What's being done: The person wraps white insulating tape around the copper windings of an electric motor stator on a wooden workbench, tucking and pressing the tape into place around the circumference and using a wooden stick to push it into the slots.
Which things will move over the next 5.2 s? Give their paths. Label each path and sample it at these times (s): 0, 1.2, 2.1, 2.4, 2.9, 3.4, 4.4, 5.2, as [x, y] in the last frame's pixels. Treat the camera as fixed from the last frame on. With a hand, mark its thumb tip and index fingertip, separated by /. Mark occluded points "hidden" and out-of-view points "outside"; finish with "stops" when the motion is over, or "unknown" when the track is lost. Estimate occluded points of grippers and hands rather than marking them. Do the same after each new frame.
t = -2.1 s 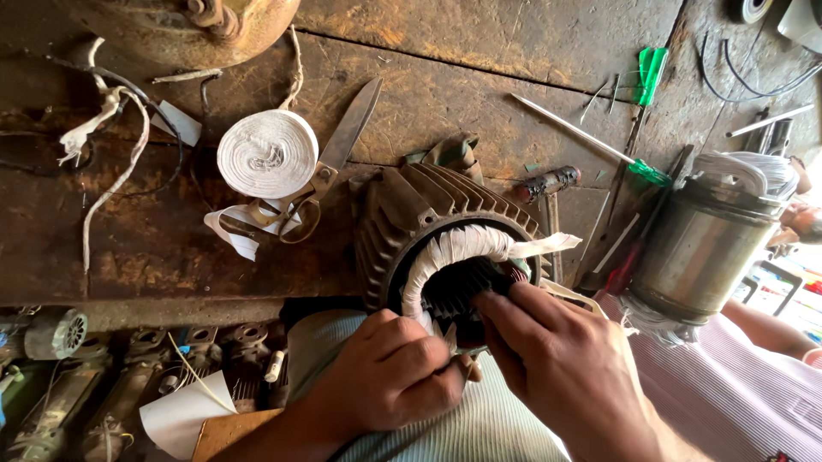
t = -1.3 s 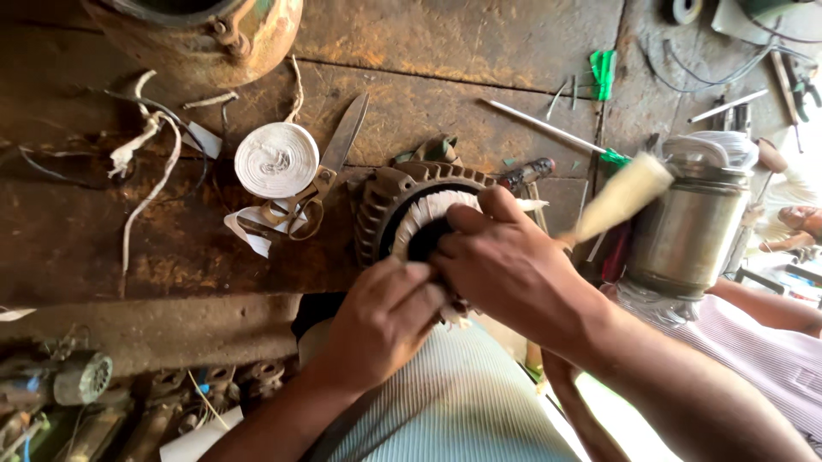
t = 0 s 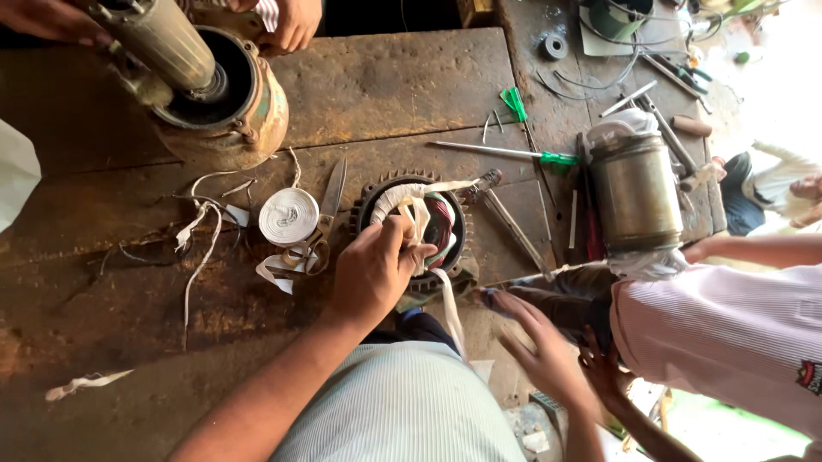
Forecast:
finned electric motor stator: [411, 228] [429, 198] [429, 198] [429, 198] [429, 198] [429, 189] [428, 193] [443, 175]
strip of white insulating tape: [447, 302] [473, 295] [430, 228] [425, 231] [428, 222] [422, 218] [422, 216] [467, 217]
small hammer with red-tipped head: [501, 212] [501, 212] [561, 283] [579, 270] [534, 204] [537, 101] [515, 108] [524, 138]
left hand: [433, 249]/[405, 233] [448, 259]/[441, 250] [395, 222]/[409, 247] [402, 229]/[411, 248] [397, 219]/[409, 237] [394, 212]/[406, 232] [394, 212]/[411, 228] [434, 209]/[459, 221]
right hand: [502, 337]/[496, 303] [510, 420]/[528, 405] [529, 238]/[512, 220] [501, 226]/[481, 198] [521, 201]/[504, 182] [504, 130]/[491, 115] [516, 118]/[507, 89] [465, 109]/[450, 57]

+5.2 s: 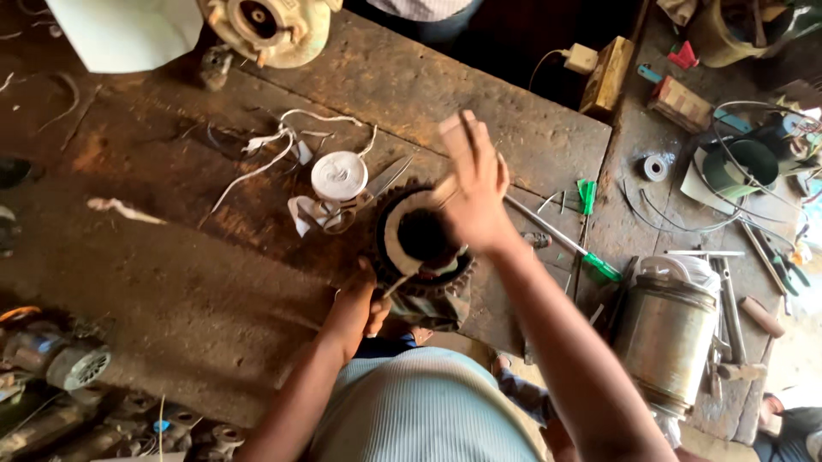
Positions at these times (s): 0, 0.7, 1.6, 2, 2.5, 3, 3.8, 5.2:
strip of white insulating tape: [396, 285] [387, 288] [365, 292] [370, 314] [379, 319] [386, 322] [448, 298] [413, 335]
left hand: [366, 255]/[386, 283] [377, 268]/[383, 293] [331, 318]/[355, 303] [337, 311]/[358, 301] [370, 272]/[382, 265] [365, 287]/[377, 278] [395, 273]/[407, 263] [392, 238]/[395, 231]
right hand: [426, 168]/[445, 113] [475, 267]/[491, 261] [370, 315]/[374, 287] [380, 306]/[384, 283] [383, 300]/[392, 282] [387, 298]/[392, 278] [438, 286]/[444, 274] [432, 403]/[442, 397]

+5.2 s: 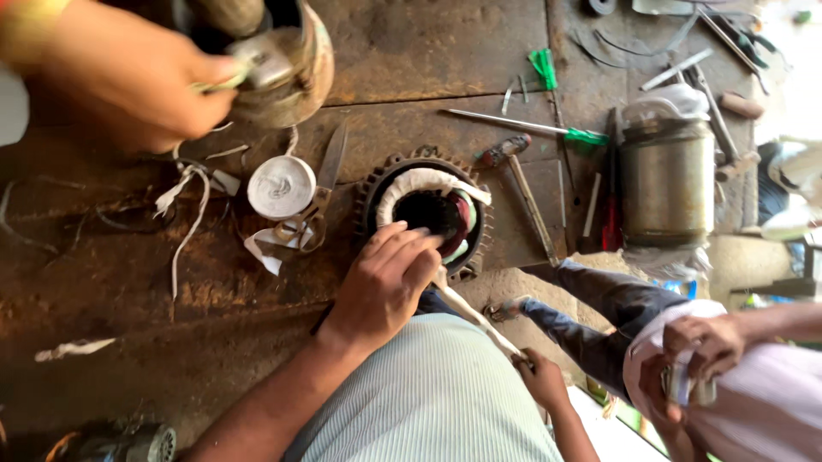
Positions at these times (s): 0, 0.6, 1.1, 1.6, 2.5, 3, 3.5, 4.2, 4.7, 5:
finned electric motor stator: [424, 214] [419, 219] [415, 208] [416, 197] [415, 185] [415, 191] [415, 190] [407, 188] [412, 188] [417, 195]
strip of white insulating tape: [475, 318] [432, 293] [436, 299] [417, 241] [417, 214] [421, 223] [417, 220] [509, 146] [442, 144] [449, 159]
left hand: [429, 263]/[431, 256] [427, 283]/[428, 281] [413, 267]/[419, 260] [409, 244]/[416, 227] [419, 228]/[411, 217] [416, 235]/[414, 220] [417, 232]/[405, 222] [415, 238]/[409, 221] [420, 238]/[416, 219] [422, 237]/[421, 220]
right hand: [506, 350]/[510, 339] [557, 329]/[564, 304] [501, 260]/[494, 240] [447, 224]/[436, 203] [447, 196]/[427, 174] [437, 196]/[413, 177] [456, 206]/[421, 170] [425, 198]/[420, 189] [435, 232]/[424, 192] [481, 259]/[482, 241]

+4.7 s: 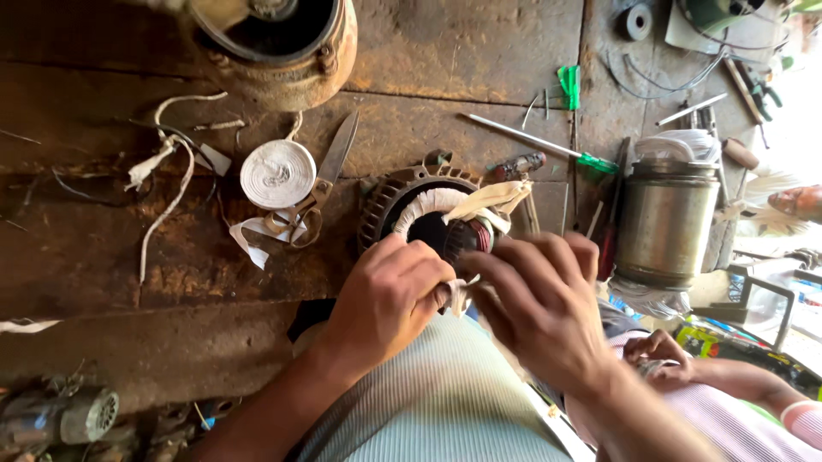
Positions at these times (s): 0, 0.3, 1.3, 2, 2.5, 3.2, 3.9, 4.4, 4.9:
finned electric motor stator: [430, 221] [434, 228] [423, 244] [425, 249] [428, 245] [442, 220] [442, 220] [442, 220] [435, 225]
strip of white insulating tape: [488, 200] [489, 214] [513, 403] [429, 389] [464, 403] [487, 336] [450, 292] [442, 285] [433, 291]
small hammer with red-tipped head: [527, 193] [527, 193] [527, 193] [527, 193] [527, 193] [527, 193] [573, 280] [509, 286] [646, 123]
left hand: [444, 296]/[445, 278] [449, 299]/[453, 284] [462, 303]/[462, 289] [447, 348]/[455, 318] [474, 346]/[452, 338] [434, 330]/[459, 345] [406, 278]/[427, 307] [402, 275]/[416, 290] [399, 280]/[410, 292]
right hand: [468, 302]/[463, 256] [502, 321]/[506, 303] outside/[594, 443] [434, 422]/[438, 419] outside [591, 437]/[560, 430] [595, 324]/[574, 281] [562, 336]/[537, 307] [606, 224]/[606, 191]

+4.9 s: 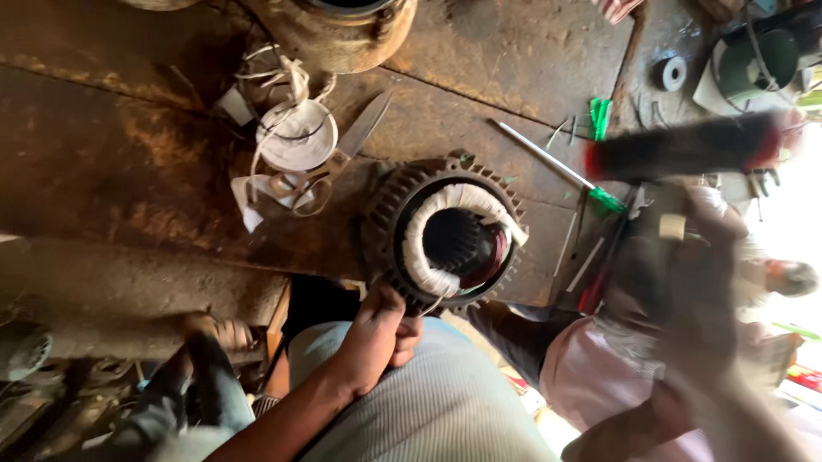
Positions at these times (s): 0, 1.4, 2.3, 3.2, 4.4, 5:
strip of white insulating tape: [432, 305] [428, 299] [419, 289] [422, 411] [438, 382] [428, 377]
small hammer with red-tipped head: [674, 180] [550, 206] [538, 245] stops
left hand: [398, 286]/[407, 301] [395, 279]/[370, 238] [385, 253]/[379, 203] [386, 369]/[399, 350] [406, 345]/[420, 337] [408, 359]/[430, 347]
right hand: [626, 273]/[631, 239] [551, 223]/[558, 197] [470, 298]/[475, 278] outside [434, 367]/[449, 357] [431, 361]/[444, 346]

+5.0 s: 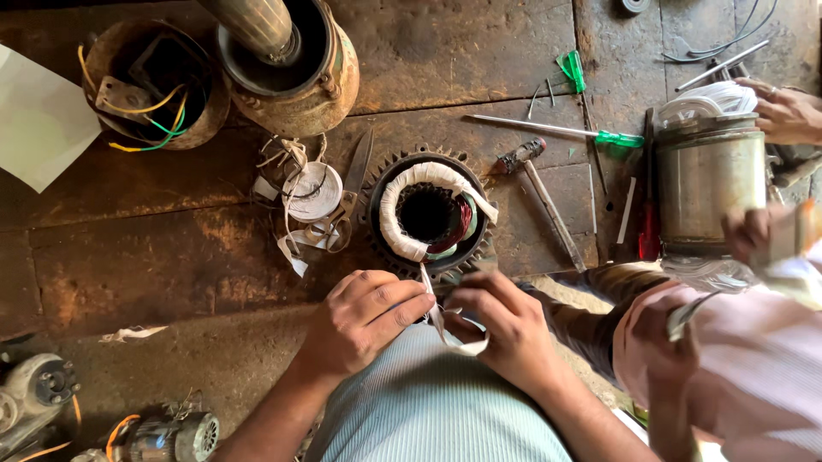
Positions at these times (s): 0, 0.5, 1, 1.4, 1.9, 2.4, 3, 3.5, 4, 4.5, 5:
strip of white insulating tape: [443, 327] [450, 333] [453, 318] [473, 268] [470, 280] [452, 328] [458, 307] [453, 236] [472, 307] [484, 328] [477, 281]
left hand: [416, 314]/[430, 297] [432, 317]/[424, 293] [413, 289]/[425, 275] [429, 268]/[432, 249] [425, 280]/[431, 260] [424, 291]/[431, 282] [411, 283]/[422, 269] [427, 259]/[425, 223] [427, 254]/[428, 251] [433, 268]/[428, 263] [420, 254]/[416, 244]
right hand: [450, 317]/[450, 297] [448, 313]/[442, 293] [461, 298]/[454, 280] [469, 270]/[464, 246] [478, 290]/[453, 253] [446, 310]/[453, 296] [459, 300]/[453, 284] [454, 243]/[456, 225] [504, 344]/[505, 331] [557, 391]/[570, 372] [560, 272]/[581, 233]

